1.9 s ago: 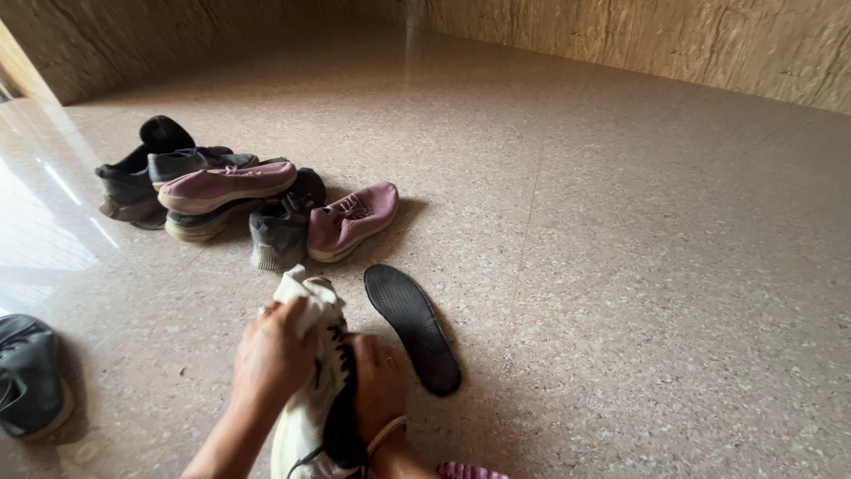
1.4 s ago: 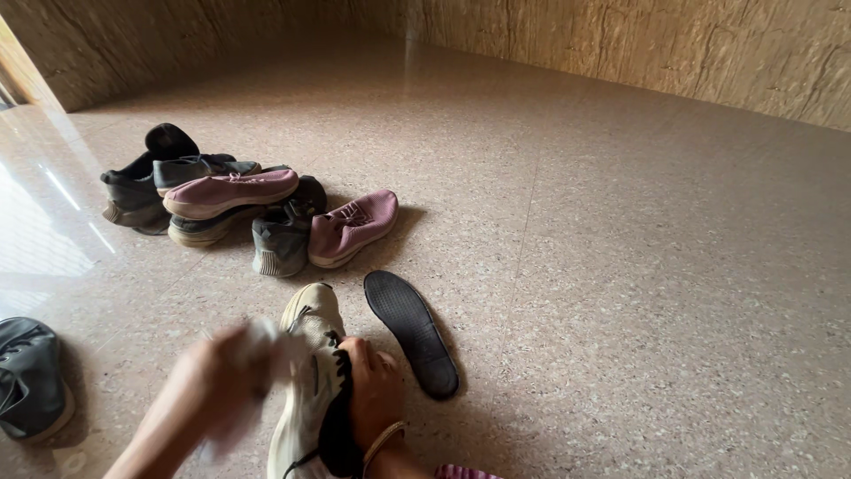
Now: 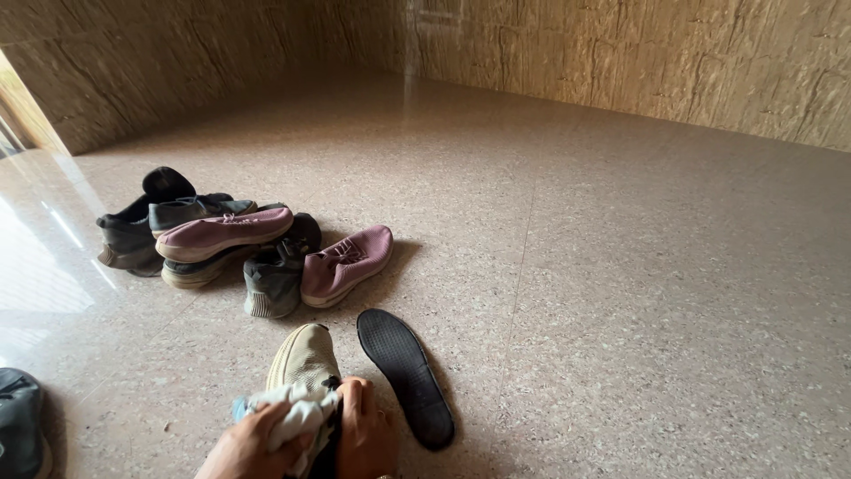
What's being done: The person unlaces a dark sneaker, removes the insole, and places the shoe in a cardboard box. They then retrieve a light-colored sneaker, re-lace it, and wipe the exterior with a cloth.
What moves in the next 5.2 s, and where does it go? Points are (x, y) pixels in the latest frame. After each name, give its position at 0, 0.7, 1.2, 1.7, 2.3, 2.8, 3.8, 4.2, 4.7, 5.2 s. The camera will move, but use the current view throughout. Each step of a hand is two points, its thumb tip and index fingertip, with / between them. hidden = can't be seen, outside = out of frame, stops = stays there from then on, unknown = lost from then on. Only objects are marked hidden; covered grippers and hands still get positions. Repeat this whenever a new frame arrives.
light-colored sneaker with black laces: (303, 412) (305, 429) (289, 440) (281, 437) (281, 418) (276, 398) (280, 390) (271, 394) (275, 408) (277, 399)
white and blue cleaning cloth: (293, 412) (287, 374) (225, 446) (267, 448) (225, 439) (228, 457) (172, 353) (287, 389) (242, 364) (245, 358)
left hand: (300, 438)/(298, 405) (296, 408)/(296, 368) (254, 423)/(272, 410) (276, 474)/(284, 437) (248, 435)/(232, 433) (259, 462)/(246, 460) (205, 375)/(180, 362) (296, 447)/(299, 404) (261, 385)/(241, 360) (237, 374)/(223, 340)
right hand: (331, 402)/(344, 384) (332, 402)/(339, 384) (318, 412)/(325, 389) (317, 406)/(314, 392) (296, 414)/(303, 368) (245, 444)/(270, 418) (346, 382)/(319, 387) (359, 386)/(296, 389) (345, 379)/(269, 411) (325, 396)/(299, 417)

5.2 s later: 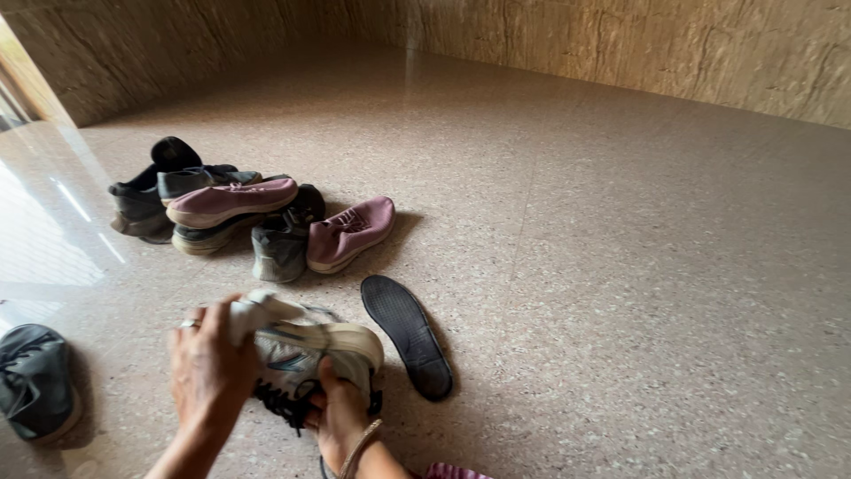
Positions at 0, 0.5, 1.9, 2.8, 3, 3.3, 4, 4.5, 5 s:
light-colored sneaker with black laces: (286, 357) (276, 357) (252, 372) (257, 380) (251, 374) (254, 383) (258, 375) stops
white and blue cleaning cloth: (255, 315) (310, 332) (277, 361) (225, 347) (275, 367) (224, 350) (212, 345) (218, 343) (258, 389)
left hand: (248, 329)/(234, 298) (320, 350)/(307, 331) (285, 390)/(290, 345) (231, 368)/(226, 348) (287, 388)/(288, 355) (209, 364)/(200, 341) (220, 354)/(203, 354) (216, 362)/(192, 344) (288, 395)/(264, 395)
right hand: (331, 354)/(307, 374) (352, 354)/(305, 365) (318, 395)/(327, 338) (339, 369)/(332, 335) (305, 393)/(331, 342) (332, 386)/(335, 338) (326, 391)/(332, 336) (317, 401)/(336, 336) (319, 401)/(325, 324)

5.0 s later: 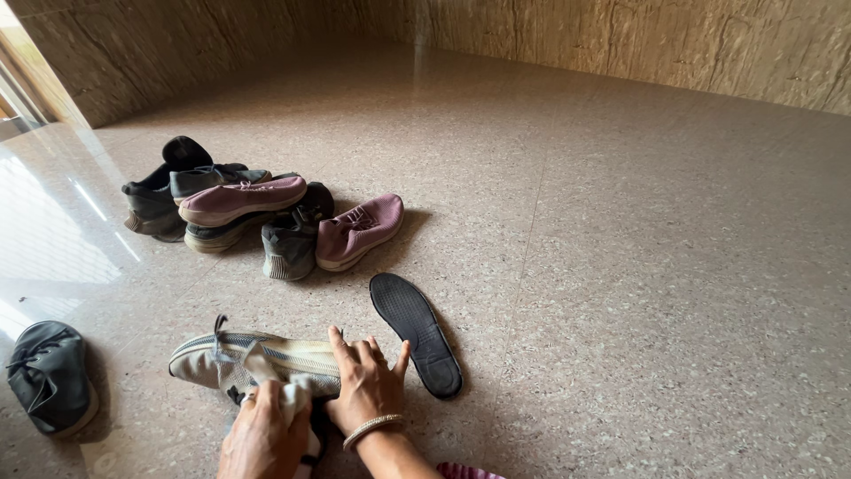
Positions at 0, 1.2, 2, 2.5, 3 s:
white and blue cleaning cloth: (273, 386) (278, 352) (302, 360) (306, 360) (273, 349)
left hand: (302, 391)/(278, 391) (284, 373)/(280, 344) (301, 379)/(300, 347) (306, 384)/(298, 352) (279, 370)/(262, 348)
right hand: (332, 398)/(337, 322) (319, 393)/(376, 311) (318, 393)/(379, 308) (314, 386)/(377, 308) (329, 388)/(369, 308)

